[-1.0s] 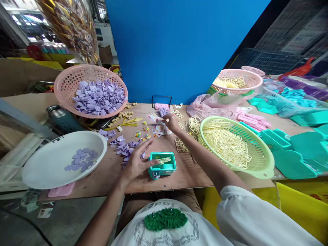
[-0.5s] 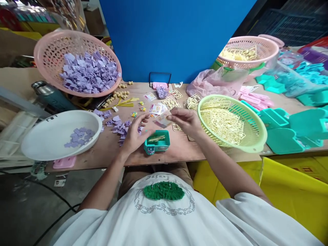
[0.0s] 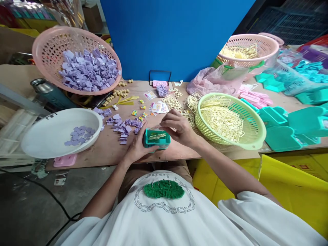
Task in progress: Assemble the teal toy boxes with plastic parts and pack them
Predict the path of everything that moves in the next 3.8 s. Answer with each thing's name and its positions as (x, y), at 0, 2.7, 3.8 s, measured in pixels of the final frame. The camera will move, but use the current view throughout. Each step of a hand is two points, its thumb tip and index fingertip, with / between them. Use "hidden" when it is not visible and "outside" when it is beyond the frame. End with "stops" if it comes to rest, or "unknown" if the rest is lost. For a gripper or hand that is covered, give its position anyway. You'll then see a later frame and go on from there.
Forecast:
pink plastic lid: hidden (256, 81) (155, 135)
left hand: (159, 147)/(148, 121) (147, 145)/(135, 129) (155, 147)/(149, 129)
right hand: (160, 128)/(158, 131) (250, 70)/(248, 80) (153, 147)/(147, 129)

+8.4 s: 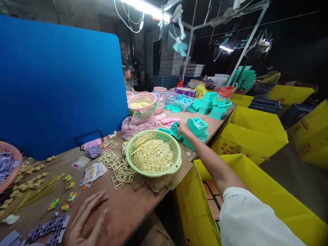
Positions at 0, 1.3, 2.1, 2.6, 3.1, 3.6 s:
small purple plastic part: hidden hidden outside outside outside (57, 245)
left hand: (104, 209)/(105, 194) outside outside outside outside/(64, 230) outside/(68, 241)

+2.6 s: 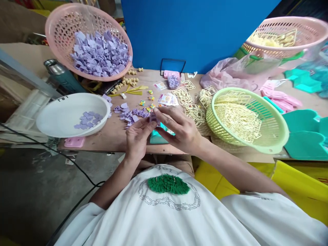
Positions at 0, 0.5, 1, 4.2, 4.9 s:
small purple plastic part: (153, 118) (157, 125) (157, 126) hidden hidden
left hand: (157, 122)/(154, 117) (161, 139)/(154, 121) (160, 140)/(156, 128) (155, 141)/(150, 125) (156, 141)/(151, 124)
right hand: (159, 128)/(150, 110) (161, 129)/(155, 122) (161, 130)/(154, 123) unknown

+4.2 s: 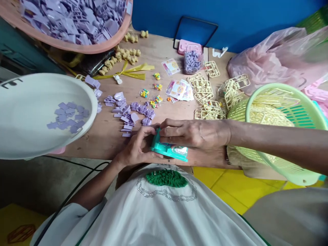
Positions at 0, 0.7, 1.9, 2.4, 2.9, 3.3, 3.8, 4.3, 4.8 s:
teal toy house box: (169, 146) (168, 146) (169, 147) (171, 149) (173, 148) (172, 145) (174, 145) (176, 143) (177, 146)
left hand: (161, 158)/(155, 133) (162, 159)/(156, 132) (163, 158)/(155, 131) (164, 155)/(155, 130) (167, 157)/(157, 133) (168, 156)/(161, 130) (169, 156)/(161, 127) (166, 141)/(163, 125) (168, 140)/(168, 126)

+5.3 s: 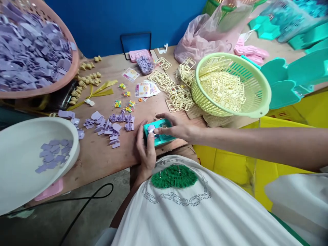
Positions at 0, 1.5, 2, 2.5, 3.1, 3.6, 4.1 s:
teal toy house box: (159, 133) (161, 132) (169, 138) (166, 137) (166, 134) (172, 133) (163, 130)
small purple plastic part: (151, 129) (155, 130) (161, 138) (161, 135) (165, 123) (160, 121) (156, 126)
left hand: (150, 131)/(147, 121) (166, 143)/(146, 122) (167, 147)/(149, 124) (162, 142)/(149, 123) (163, 141)/(147, 123) (162, 128)/(156, 114) (166, 141)/(150, 118)
right hand: (151, 132)/(154, 116) (162, 128)/(155, 117) (166, 139)/(161, 124) (165, 144)/(155, 131) (170, 122)/(162, 120) (169, 127)/(158, 123) (161, 133)/(153, 127)

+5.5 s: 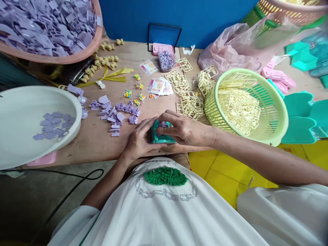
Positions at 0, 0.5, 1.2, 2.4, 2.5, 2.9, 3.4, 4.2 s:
left hand: (165, 145)/(159, 116) (166, 145)/(160, 119) (158, 149)/(159, 124) (159, 151)/(158, 126) (160, 150)/(158, 127) (159, 150)/(159, 126) (158, 149)/(158, 119) (159, 150)/(160, 122)
right hand: (160, 145)/(156, 134) (162, 140)/(157, 136) (163, 138)/(154, 140) (160, 136)/(153, 138) (160, 136)/(153, 135) (158, 134)/(154, 137) (163, 137)/(154, 136) (165, 149)/(155, 145)

